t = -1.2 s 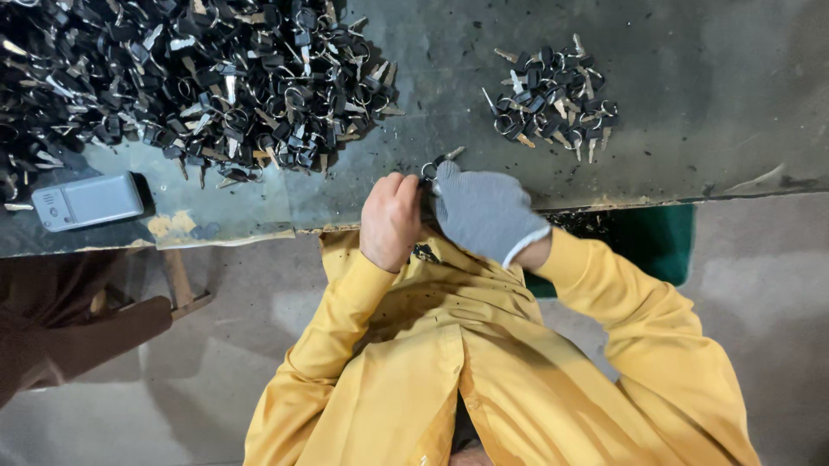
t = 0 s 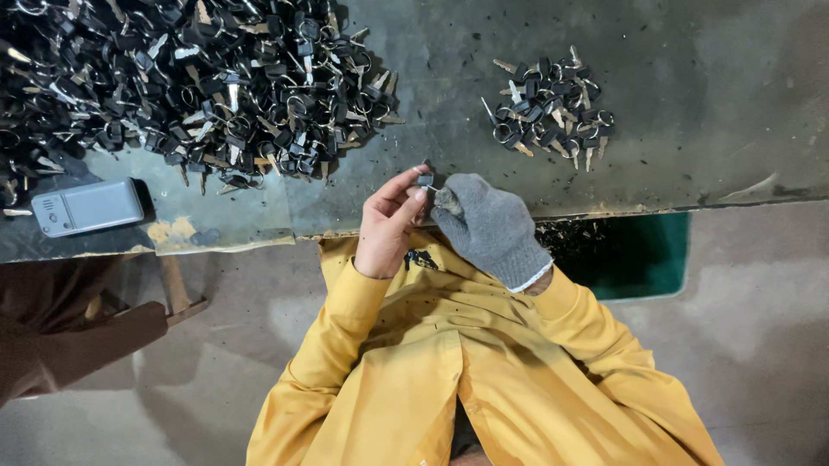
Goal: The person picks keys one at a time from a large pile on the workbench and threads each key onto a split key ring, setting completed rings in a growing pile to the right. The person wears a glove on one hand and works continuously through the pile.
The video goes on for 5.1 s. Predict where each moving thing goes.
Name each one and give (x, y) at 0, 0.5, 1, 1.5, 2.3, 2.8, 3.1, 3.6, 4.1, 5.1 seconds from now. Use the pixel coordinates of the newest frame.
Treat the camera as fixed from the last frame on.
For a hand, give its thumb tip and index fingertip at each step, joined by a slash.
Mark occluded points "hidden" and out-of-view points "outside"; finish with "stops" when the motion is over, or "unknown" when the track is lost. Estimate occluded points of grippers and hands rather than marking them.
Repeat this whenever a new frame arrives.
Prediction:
black-headed keys on a split ring: (425, 180) (444, 199) (433, 179) (434, 173) (433, 184) (440, 179) (457, 170) (487, 155) (518, 139) (518, 139)
black-headed keys on a split ring: hidden hidden hidden hidden hidden hidden hidden (396, 154) (439, 178) (426, 180)
small metal trimming blade: (439, 193) (440, 192) (441, 191) (441, 192) (441, 194) (445, 185) (440, 172) (488, 130) (452, 153) (439, 199)
left hand: (423, 197)/(425, 169) (439, 203)/(440, 187) (418, 203)/(419, 191) (423, 196)/(421, 178) (429, 195)/(433, 169) (435, 196)/(436, 162) (365, 163)/(371, 120) (403, 186)/(413, 158) (421, 195)/(433, 170) (417, 194)/(412, 172)
right hand: (438, 210)/(451, 188) (457, 202)/(463, 175) (439, 197)/(452, 187) (440, 206)/(456, 198) (435, 204)/(442, 177) (443, 196)/(456, 179) (444, 190)/(454, 163) (476, 164)/(492, 136) (456, 175)/(468, 154) (435, 205)/(449, 186)

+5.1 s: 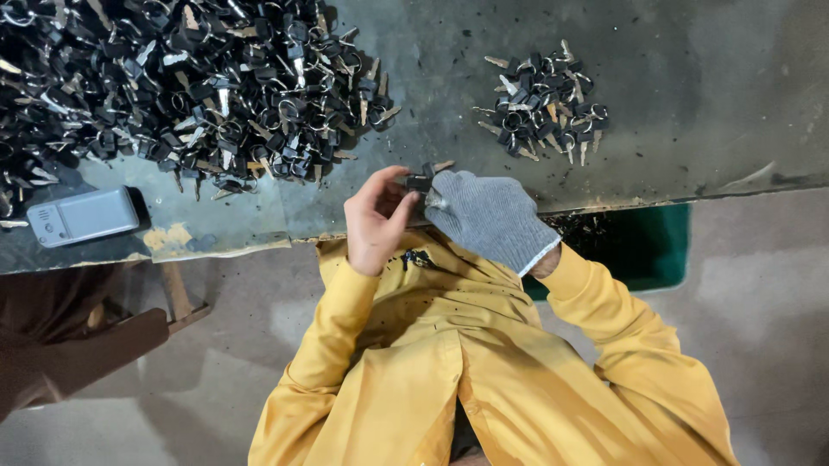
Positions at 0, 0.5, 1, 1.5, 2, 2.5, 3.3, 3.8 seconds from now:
black-headed keys on a split ring: (421, 180) (432, 193) (427, 177) (421, 176) (419, 173) (412, 165) (422, 176) (421, 171)
left hand: (412, 194)/(406, 173) (419, 205)/(422, 171) (422, 189)/(413, 182) (407, 197)/(407, 185) (408, 195)/(406, 183) (406, 189)/(403, 165) (415, 193)/(420, 167) (416, 192)/(417, 159)
right hand: (430, 204)/(443, 185) (439, 206)/(449, 180) (436, 208)/(453, 186) (433, 199)/(445, 191) (432, 198)/(446, 177) (424, 193)/(441, 164) (431, 205)/(442, 179) (430, 202)/(445, 178)

